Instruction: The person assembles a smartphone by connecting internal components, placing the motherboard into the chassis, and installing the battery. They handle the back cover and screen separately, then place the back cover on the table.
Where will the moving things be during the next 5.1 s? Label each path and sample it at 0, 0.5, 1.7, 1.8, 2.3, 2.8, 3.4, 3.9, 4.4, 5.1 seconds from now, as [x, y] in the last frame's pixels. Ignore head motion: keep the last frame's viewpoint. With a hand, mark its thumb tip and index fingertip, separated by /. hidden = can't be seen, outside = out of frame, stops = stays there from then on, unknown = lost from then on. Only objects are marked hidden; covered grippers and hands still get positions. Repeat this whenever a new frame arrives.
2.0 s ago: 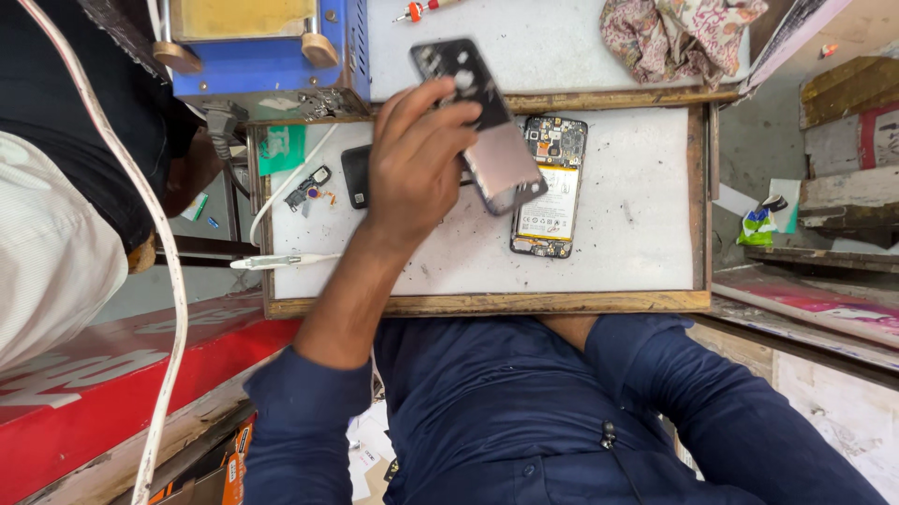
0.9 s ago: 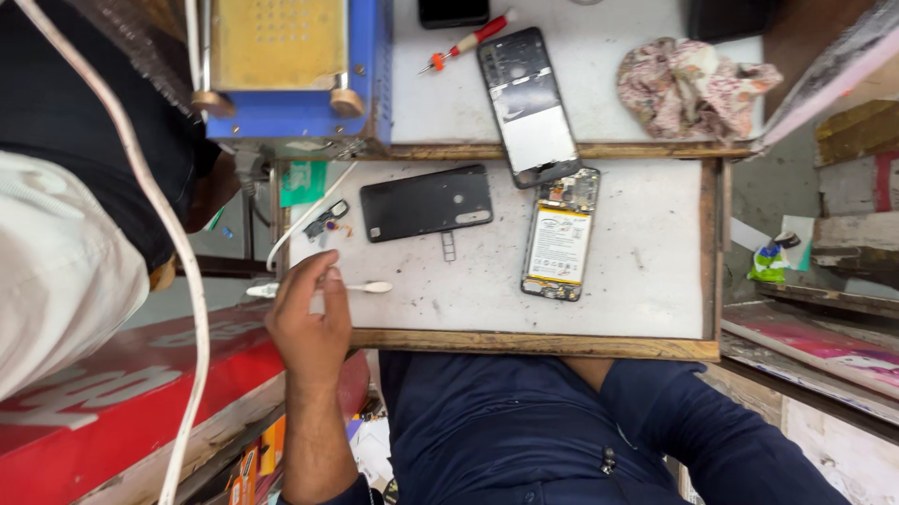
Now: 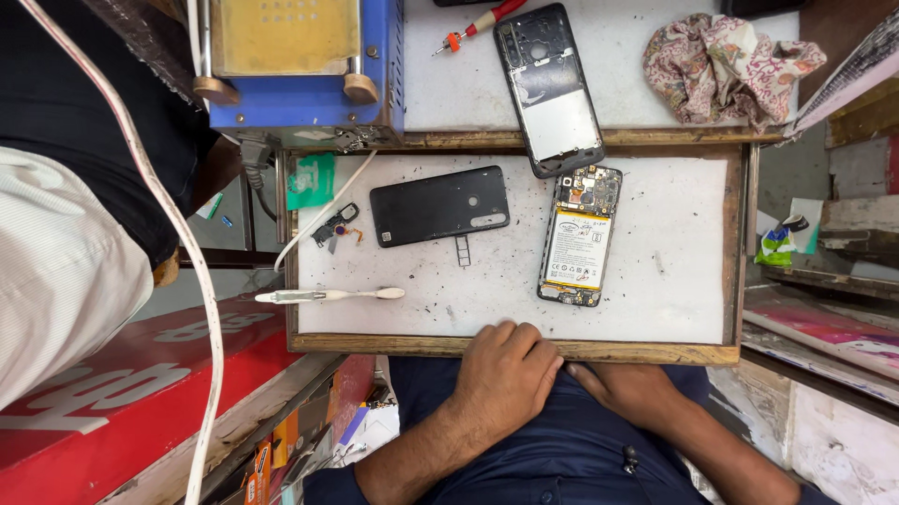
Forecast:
black phone back cover: [440, 206] [440, 206] [431, 212] [427, 216] [397, 222] [460, 243] [458, 255] [458, 252] [497, 245] [394, 227]
left hand: [559, 365]/[548, 356] [545, 346]/[538, 330] [400, 241]/[430, 212] [403, 239]/[430, 216] [352, 248]/[352, 220] [442, 270]/[420, 227] [464, 276]/[467, 259] [467, 273]/[472, 261] [483, 284]/[483, 249] [385, 290]/[415, 211]
right hand: [572, 374]/[571, 347] [645, 263]/[629, 238] [599, 222]/[605, 191] [601, 221]/[605, 193] [616, 212]/[619, 188] [548, 264]/[537, 230] [492, 261]/[484, 241] [494, 249]/[482, 242] [506, 250]/[498, 237] [539, 253]/[538, 246]

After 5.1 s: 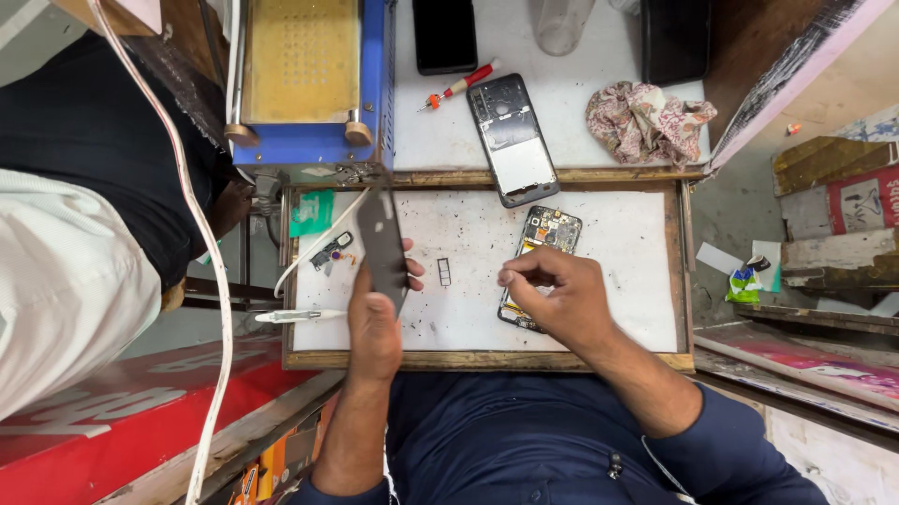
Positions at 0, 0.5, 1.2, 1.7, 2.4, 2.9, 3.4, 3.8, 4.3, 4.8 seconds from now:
black phone back cover: [382, 247] [364, 259] [518, 325] [576, 325] [589, 315] [482, 290] [358, 247] [364, 241] stops
left hand: [374, 298]/[401, 239] [339, 285]/[384, 243] [493, 356]/[508, 315] [345, 243]/[340, 233] [409, 269]/[407, 255] [437, 309]/[436, 281] [318, 259]/[305, 238] [393, 264]/[392, 257] [482, 287]/[477, 268] [365, 275]/[345, 227]
right hand: [509, 275]/[508, 270] [649, 245]/[641, 253] [560, 287]/[547, 285] [610, 281]/[595, 282] [627, 282]/[610, 280] [565, 285]/[543, 266] [610, 256]/[599, 245] [600, 260]/[591, 247] stops

